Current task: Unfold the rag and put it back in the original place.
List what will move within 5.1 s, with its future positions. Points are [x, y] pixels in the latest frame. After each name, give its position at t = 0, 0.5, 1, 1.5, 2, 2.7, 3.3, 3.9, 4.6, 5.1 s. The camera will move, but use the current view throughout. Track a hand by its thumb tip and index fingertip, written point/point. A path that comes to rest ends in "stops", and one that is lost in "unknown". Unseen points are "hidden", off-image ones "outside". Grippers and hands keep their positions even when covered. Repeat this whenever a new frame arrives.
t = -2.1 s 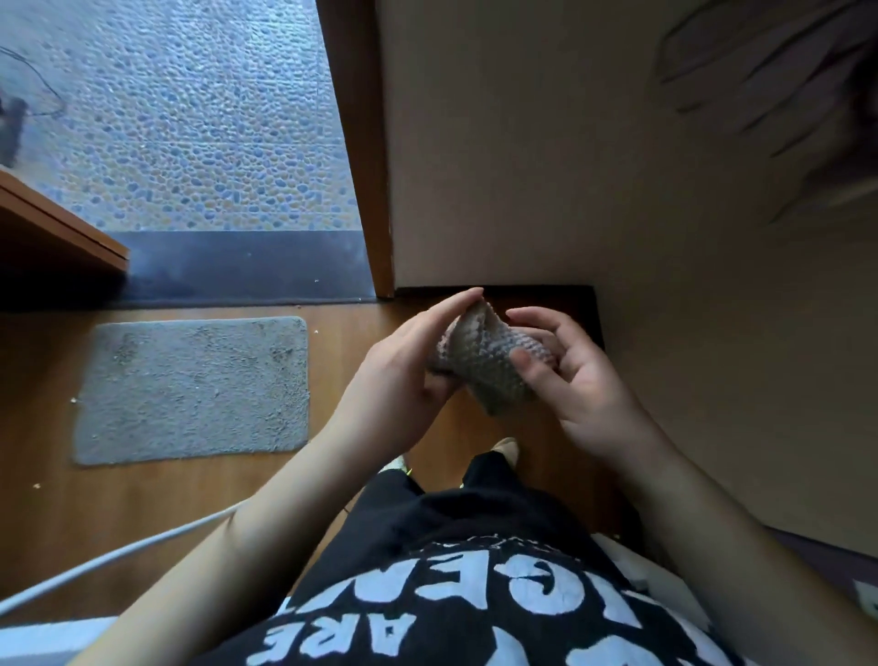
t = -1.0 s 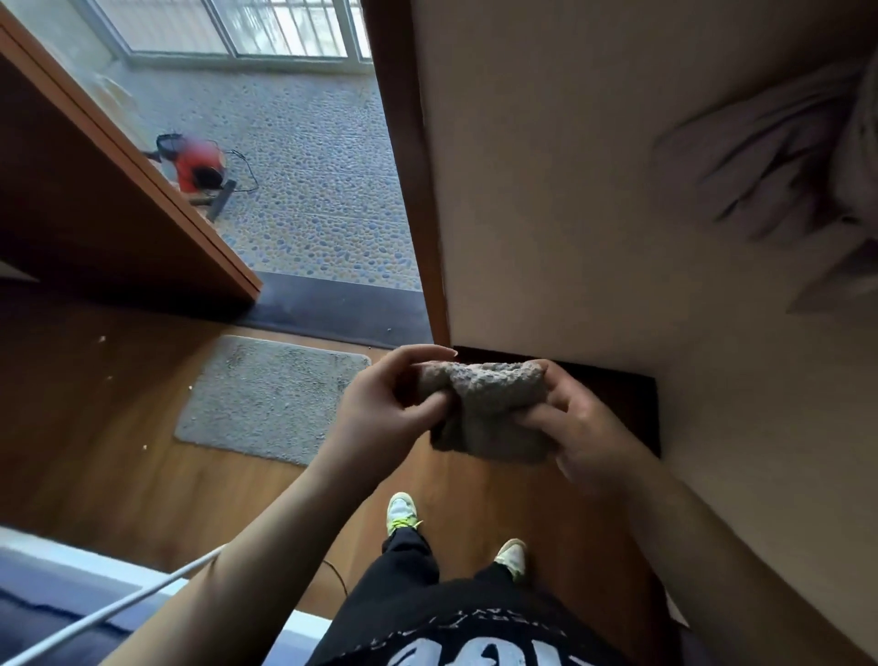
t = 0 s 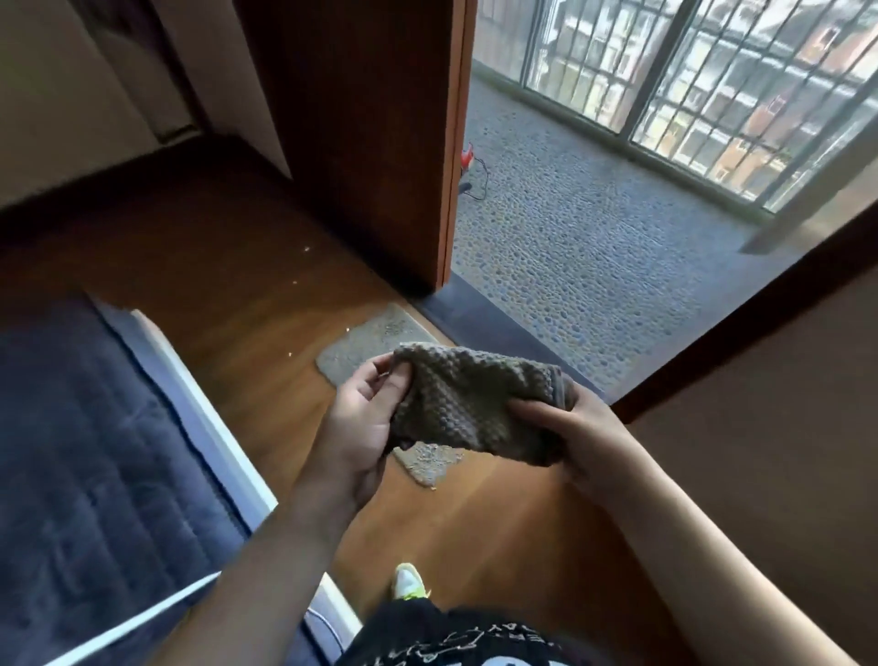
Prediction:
gray textured rag: [476, 402] [390, 323] [380, 230] [241, 207] [118, 152] [75, 51] outside outside outside outside
left hand: [407, 364]/[415, 362] [354, 302]/[362, 303] [370, 235]/[363, 212] [169, 205]/[173, 200] [24, 139]/[30, 145] [26, 41]/[24, 49] outside outside outside outside
right hand: [505, 407]/[505, 382] [438, 314]/[440, 298] [390, 245]/[378, 223] [266, 164]/[257, 180] [156, 110]/[158, 126] [104, 40]/[90, 39] outside outside outside outside

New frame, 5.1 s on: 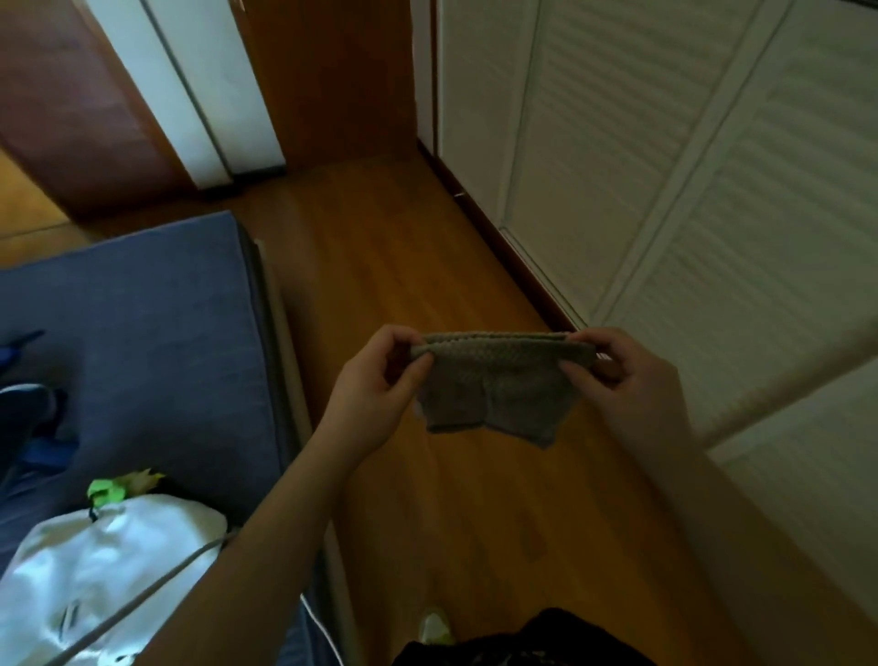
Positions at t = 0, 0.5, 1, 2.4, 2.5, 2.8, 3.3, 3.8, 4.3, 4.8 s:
gray textured rag: [495, 383] [504, 192] [390, 135] [278, 28] [263, 27] [224, 20] [194, 13] [121, 13] [41, 31] outside
left hand: [428, 359]/[431, 347] [451, 193]/[452, 180] [341, 134]/[342, 116] [248, 26]/[252, 27] [233, 24]/[235, 21] [192, 16]/[195, 16] [168, 8]/[167, 9] [98, 16]/[83, 6] [16, 26]/[5, 16] outside
right hand: [563, 366]/[566, 341] [547, 179]/[551, 159] [419, 116]/[413, 97] [294, 11]/[288, 5] [278, 7]/[272, 7] outside/[235, 1] outside [122, 1]/outside [40, 19]/[40, 35] outside

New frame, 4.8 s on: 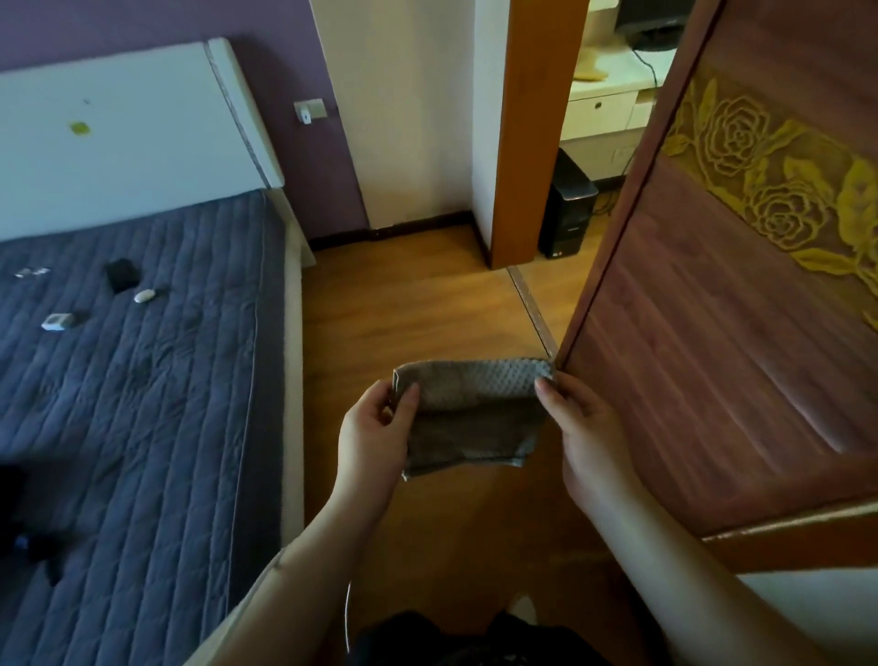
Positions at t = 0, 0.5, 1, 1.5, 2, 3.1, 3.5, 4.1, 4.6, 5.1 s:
gray textured rag: [471, 413] [389, 276] [364, 183] [392, 118] [386, 99] [425, 131] [433, 176] [443, 221] [446, 234] [449, 238]
left hand: [413, 388]/[418, 383] [323, 251]/[334, 249] [324, 177]/[324, 166] [354, 115]/[358, 107] [357, 94]/[361, 89] [406, 135]/[407, 132] [416, 177]/[417, 173] [431, 221]/[431, 217] [438, 232]/[435, 227] [446, 244]/[444, 234]
right hand: [542, 383]/[528, 373] [433, 238]/[428, 233] [400, 154]/[395, 155] [424, 101]/[419, 104] [413, 87]/[410, 84] [444, 128]/[443, 119] [450, 180]/[449, 175] [458, 215]/[457, 215] [454, 233]/[458, 225] [450, 241]/[455, 233]

